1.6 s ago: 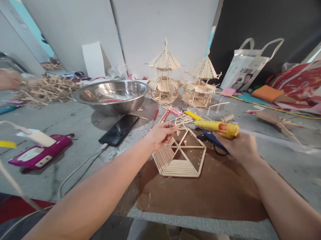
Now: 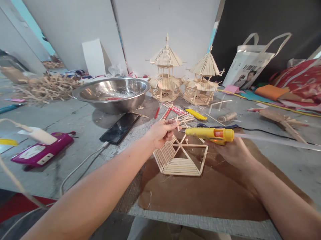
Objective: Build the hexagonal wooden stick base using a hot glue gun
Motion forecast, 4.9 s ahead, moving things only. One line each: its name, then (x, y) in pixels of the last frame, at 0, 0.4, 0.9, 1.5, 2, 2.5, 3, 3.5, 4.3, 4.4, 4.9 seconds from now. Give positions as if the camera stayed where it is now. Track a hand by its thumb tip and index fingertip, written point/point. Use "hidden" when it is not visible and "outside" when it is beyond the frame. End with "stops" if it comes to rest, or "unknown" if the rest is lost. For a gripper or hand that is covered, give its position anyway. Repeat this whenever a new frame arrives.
yellow hot glue gun: (213, 134) (214, 133) (220, 127) (219, 127) (219, 126) (219, 126) (210, 134) (203, 143) stops
short wooden stick: (178, 125) (178, 125) (180, 128) (183, 129) (183, 128) (183, 128) (180, 128) (181, 137) stops
left hand: (180, 125)/(179, 126) (180, 125)/(178, 125) (183, 128)/(181, 127) (186, 131)/(183, 130) (187, 131)/(183, 129) (187, 130)/(183, 129) (182, 129)/(180, 128) (185, 138)/(183, 136) stops
right hand: (208, 143)/(206, 137) (208, 143)/(207, 136) (210, 138)/(210, 133) (210, 138)/(208, 131) (209, 137)/(210, 133) (210, 137)/(210, 132) (210, 142)/(215, 149) (204, 148)/(213, 156) (204, 150)/(201, 149) stops

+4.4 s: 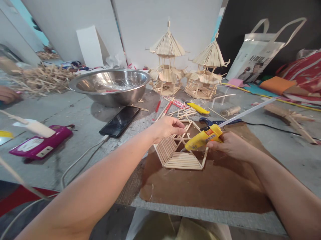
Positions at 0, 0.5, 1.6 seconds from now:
yellow hot glue gun: (205, 138) (206, 138) (223, 124)
right hand: (206, 144)/(203, 143) (206, 144)/(204, 144) (223, 128)/(225, 138)

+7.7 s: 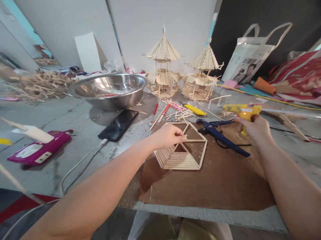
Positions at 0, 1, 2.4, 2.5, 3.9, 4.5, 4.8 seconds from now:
yellow hot glue gun: (245, 111) (230, 115) (225, 116) stops
left hand: (186, 140)/(183, 143) (162, 118)/(162, 120) unknown
right hand: (235, 117)/(239, 119) (220, 121)/(221, 120) (217, 122)/(217, 119) (217, 122)/(217, 119) stops

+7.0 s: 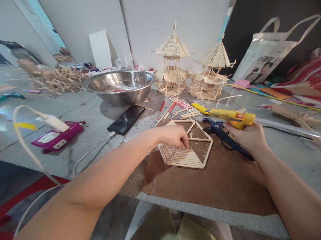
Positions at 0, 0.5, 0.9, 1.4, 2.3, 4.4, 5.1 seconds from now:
hexagonal wooden stick base: (185, 144) (185, 144) (185, 144) (185, 144) (185, 144) (176, 127) (179, 147)
left hand: (184, 149)/(189, 150) (186, 148)/(189, 149) (184, 132)/(183, 133) (181, 121)/(180, 122) (178, 118)/(179, 120) (176, 123)/(174, 124) (178, 143)/(177, 140)

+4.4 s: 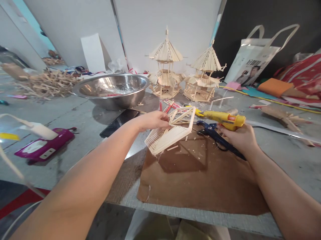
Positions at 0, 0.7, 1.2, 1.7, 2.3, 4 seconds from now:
hexagonal wooden stick base: (171, 131) (175, 151) (172, 150) (168, 150) (169, 154) (175, 151)
left hand: (171, 127)/(169, 128) (173, 147)/(173, 144) (175, 144)/(171, 144) (173, 136)/(169, 138) (173, 142)/(173, 143) (171, 118)/(168, 119)

